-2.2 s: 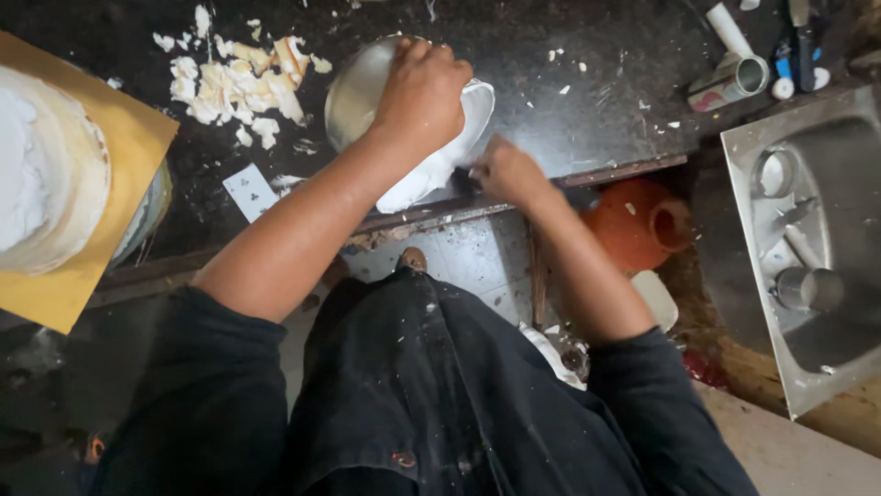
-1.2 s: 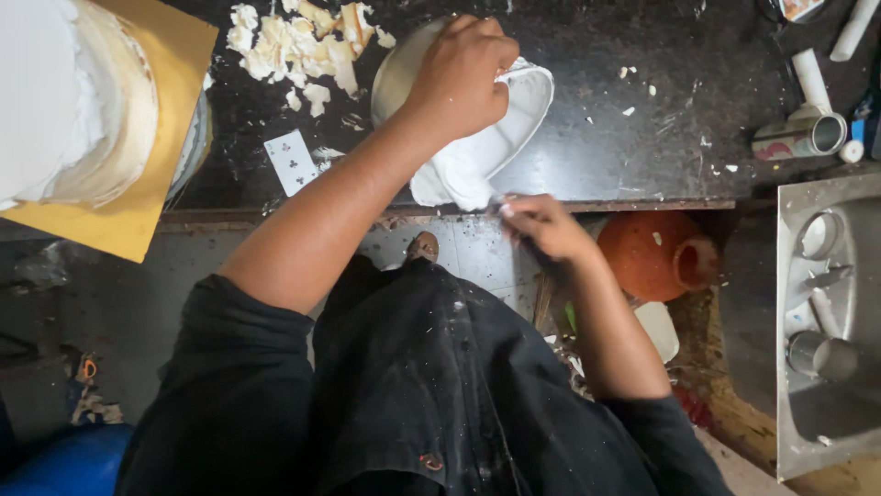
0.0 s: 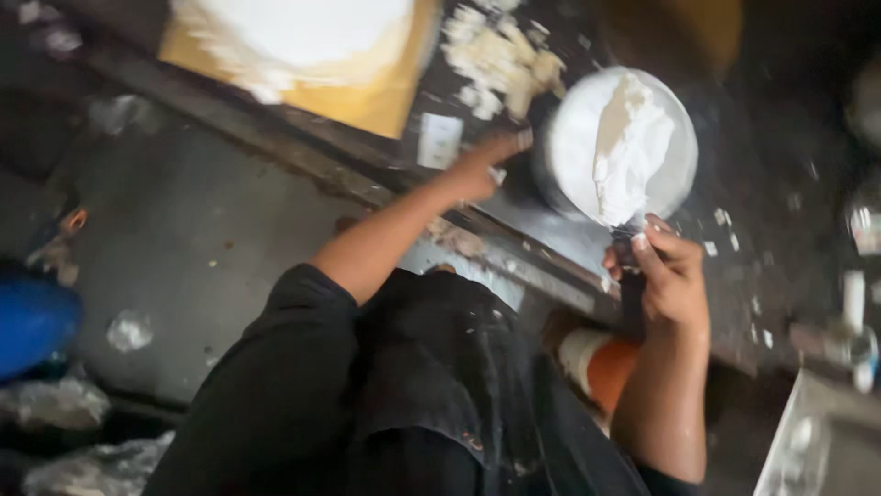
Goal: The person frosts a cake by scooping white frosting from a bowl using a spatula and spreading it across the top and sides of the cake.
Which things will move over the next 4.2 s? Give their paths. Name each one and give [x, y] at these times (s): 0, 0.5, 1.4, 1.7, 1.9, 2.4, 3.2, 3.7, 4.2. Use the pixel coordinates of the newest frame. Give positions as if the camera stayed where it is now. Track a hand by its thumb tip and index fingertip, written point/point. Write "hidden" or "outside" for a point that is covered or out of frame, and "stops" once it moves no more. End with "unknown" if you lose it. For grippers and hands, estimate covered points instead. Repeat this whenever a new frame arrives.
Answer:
black-handled icing spatula: [628, 214] [332, 138] [134, 58] [151, 84] [166, 111] outside [112, 9] [149, 6] outside
frosted cake on square gold board: [303, 34] [311, 52] [287, 41] [288, 35] [282, 37] [298, 64] [308, 60] [301, 60] [340, 68]
left hand: [492, 177]/[524, 139] [239, 137]/[297, 120] [177, 108]/[270, 101] [182, 110]/[269, 101] [165, 107]/[257, 99] [194, 127]/[277, 131] [197, 119]/[290, 134] [182, 112]/[283, 121] [226, 129]/[314, 147]
right hand: [634, 241]/[616, 243] [369, 171]/[350, 142] [158, 84]/[162, 81] [179, 108]/[179, 103] [189, 106]/[191, 97] [179, 5]/outside [169, 50]/[161, 37] [200, 25]/[195, 14] outside

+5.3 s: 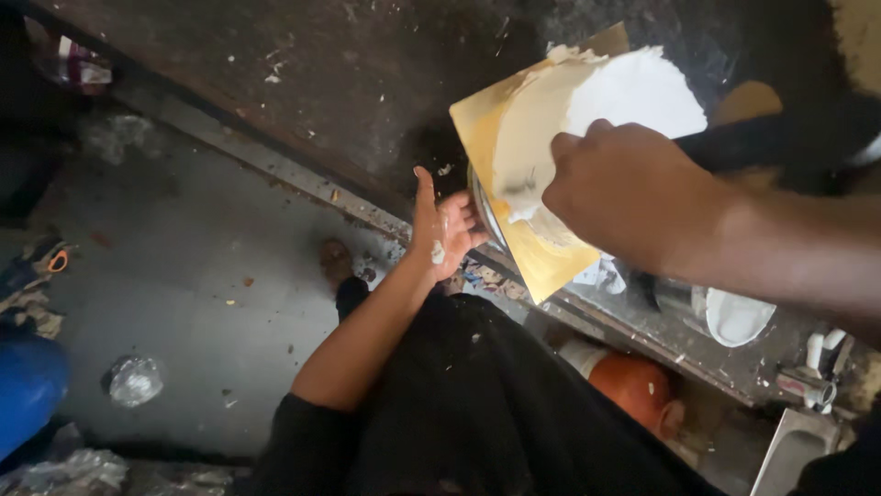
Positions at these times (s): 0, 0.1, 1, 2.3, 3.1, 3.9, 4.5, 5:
steel frosting bowl: [720, 311] [720, 311] [720, 311] [799, 334] [779, 313] [762, 310] [755, 307] [745, 298]
black-handled icing spatula: [538, 186] [531, 135] hidden [653, 335] [643, 347] [647, 355] [664, 329] [727, 339]
frosted cake on square gold board: [585, 145] [582, 153] [604, 185] stops
left hand: [415, 172]/[494, 190] [423, 180]/[498, 197] [441, 201]/[458, 193] [752, 302]/[766, 300] [753, 306]/[767, 303] [751, 311]/[764, 305] [755, 316]/[767, 309] [761, 313]/[769, 308]
right hand: [601, 201]/[598, 192] [642, 180]/[601, 152] [731, 142]/[730, 147] [656, 334]/[648, 337] [652, 348]/[647, 346] [655, 346]/[646, 345] [669, 344]/[668, 328] [721, 357]/[708, 326]

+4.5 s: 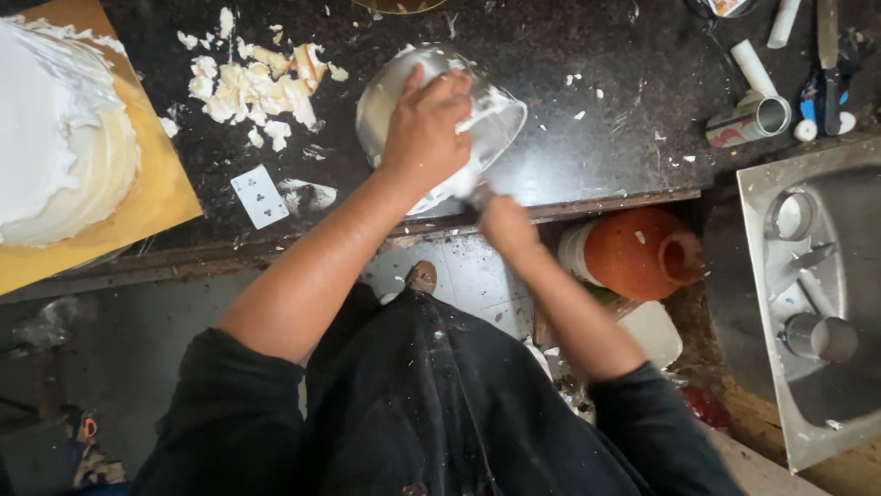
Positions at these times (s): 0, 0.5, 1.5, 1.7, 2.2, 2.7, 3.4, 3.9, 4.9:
steel frosting bowl: [440, 128] [436, 121] [434, 117] [418, 120] [432, 123] [349, 72] [405, 155] stops
black-handled icing spatula: [476, 194] [519, 170] [464, 194] [466, 223] [500, 192] [468, 213] [177, 227] outside outside
frosted cake on square gold board: [62, 142] [62, 142] [62, 142] [62, 142] [62, 142] [62, 142] [52, 182] outside outside
left hand: [461, 137]/[467, 118] [465, 129]/[473, 115] [468, 127]/[479, 120] [445, 104]/[456, 90] [462, 128]/[472, 117] [300, 79]/[290, 85] outside/[73, 234] outside/[44, 230] outside/[70, 212]
right hand: [488, 209]/[484, 189] [520, 197]/[489, 168] [474, 204]/[471, 188] [472, 218]/[465, 199] [515, 199]/[513, 182] [480, 227]/[465, 215] [204, 248]/[195, 251] outside outside

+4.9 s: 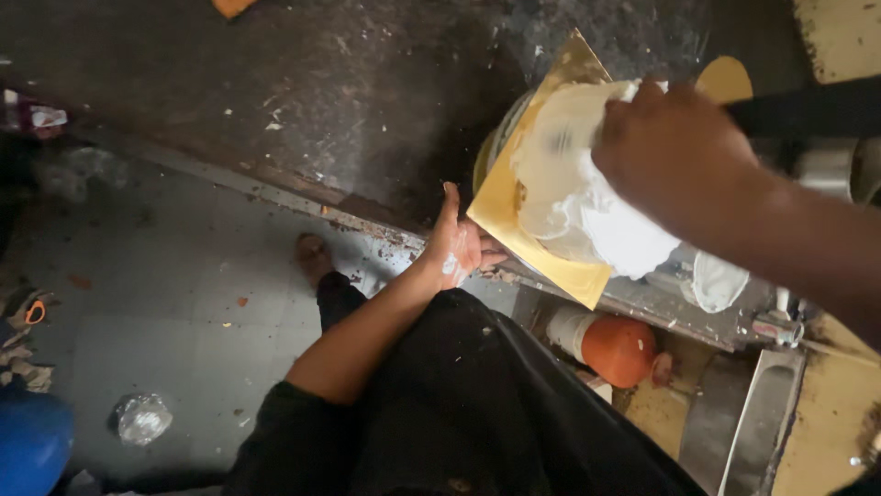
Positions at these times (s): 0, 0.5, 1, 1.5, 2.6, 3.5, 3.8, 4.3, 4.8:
steel frosting bowl: [708, 281] [708, 281] [708, 281] [708, 281] [747, 301] [729, 288] [728, 291] [735, 293] [744, 291]
black-handled icing spatula: [585, 138] [577, 180] [566, 167] [583, 146] [719, 353] [622, 338] [703, 338] [685, 323] [655, 315]
frosted cake on square gold board: [589, 176] [587, 188] [574, 185] [575, 193] [706, 243] stops
round metal cake turntable: [493, 154] [499, 145] [478, 204] [491, 193] hidden hidden hidden outside outside
left hand: [443, 187]/[509, 204] [442, 185]/[506, 211] [437, 187]/[497, 209] [438, 188]/[492, 218] [737, 269]/[757, 265] [732, 290]/[748, 283] [734, 301]/[755, 287] [737, 303]/[759, 286] [745, 302]/[762, 288]
right hand: [652, 189]/[642, 172] [647, 230]/[634, 197] [628, 226]/[616, 200] [615, 225]/[603, 216] [716, 379]/[719, 373] [641, 326]/[633, 329] [700, 343]/[693, 333] [676, 326]/[663, 326] [655, 321]/[657, 306]

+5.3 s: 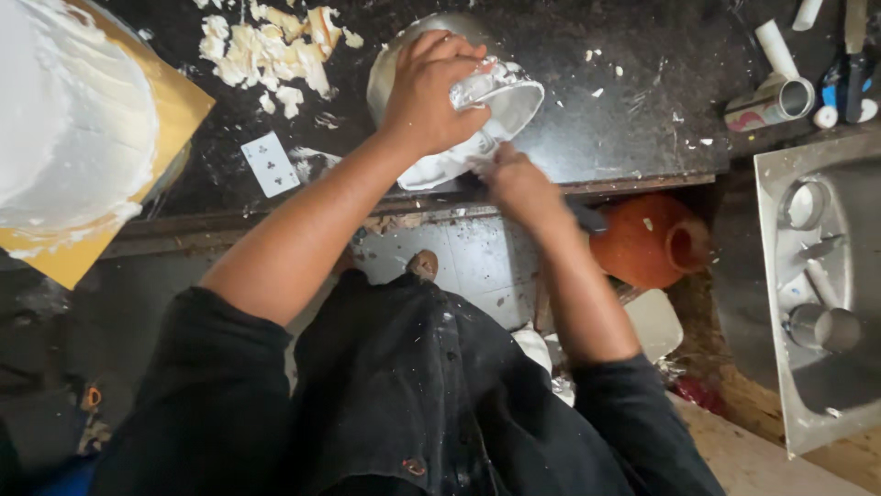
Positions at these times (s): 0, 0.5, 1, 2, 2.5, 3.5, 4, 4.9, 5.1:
steel frosting bowl: [454, 102] [450, 98] [445, 95] [445, 105] [445, 99] outside stops
black-handled icing spatula: [489, 165] [459, 214] [485, 162] [477, 175] [449, 202] [0, 92] outside outside outside
frosted cake on square gold board: [69, 121] [69, 121] [69, 121] [69, 121] [69, 121] outside outside outside outside
round metal cake turntable: [168, 176] [168, 176] [168, 176] [168, 176] [168, 176] outside outside outside outside
left hand: [479, 111]/[484, 73] [466, 101]/[473, 65] [472, 109]/[479, 67] [462, 109]/[469, 72] [462, 104]/[464, 72] outside/[12, 161] outside/[43, 139] outside/[62, 150] outside/[62, 150]
right hand: [484, 164]/[494, 156] [455, 200]/[446, 188] [491, 188]/[489, 159] [481, 186]/[473, 187] [455, 211]/[449, 188] [65, 153]/[36, 140] outside outside outside

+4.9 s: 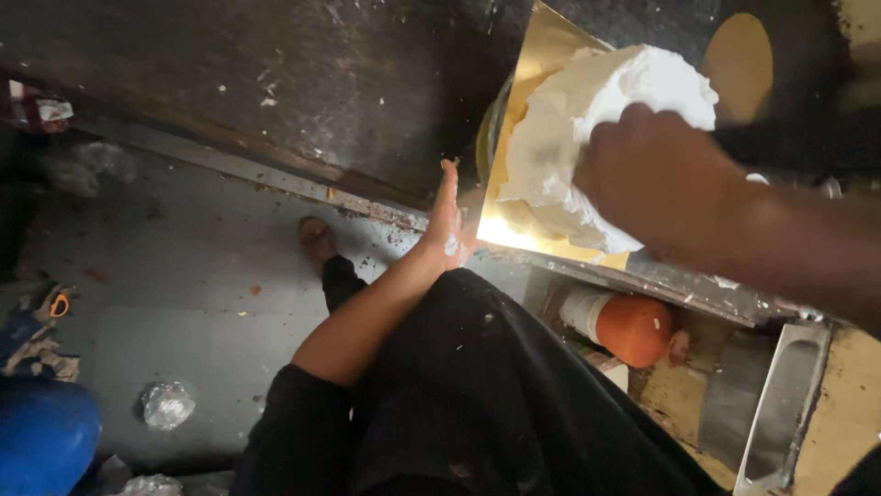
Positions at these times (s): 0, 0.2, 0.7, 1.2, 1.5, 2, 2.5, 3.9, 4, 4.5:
black-handled icing spatula: [575, 169] [573, 117] [561, 149] [555, 202] [555, 200] [662, 171] [675, 170] [682, 155] [573, 163] [576, 150]
frosted cake on square gold board: [595, 149] [591, 152] [583, 157] [589, 151] [596, 147] [597, 134] [599, 136] [621, 153] [619, 156] [608, 157]
round metal cake turntable: [490, 138] [490, 136] [494, 119] [488, 201] [490, 173] hidden hidden [516, 162] [513, 154] [512, 210]
left hand: [442, 167]/[507, 186] [444, 167]/[507, 186] [434, 163]/[499, 171] [434, 159]/[506, 175] [432, 156]/[504, 176] [419, 151]/[497, 171] [426, 157]/[504, 174] [442, 163]/[510, 190] [439, 165]/[505, 193] [434, 157]/[503, 183]
right hand: [645, 195]/[634, 179] [647, 185]/[625, 169] [629, 205]/[608, 189] [629, 229]/[604, 207] [616, 226]/[599, 212] [605, 227]/[585, 216] [618, 225]/[605, 210] [629, 217]/[609, 195] [632, 218]/[610, 198] [646, 222]/[615, 200]

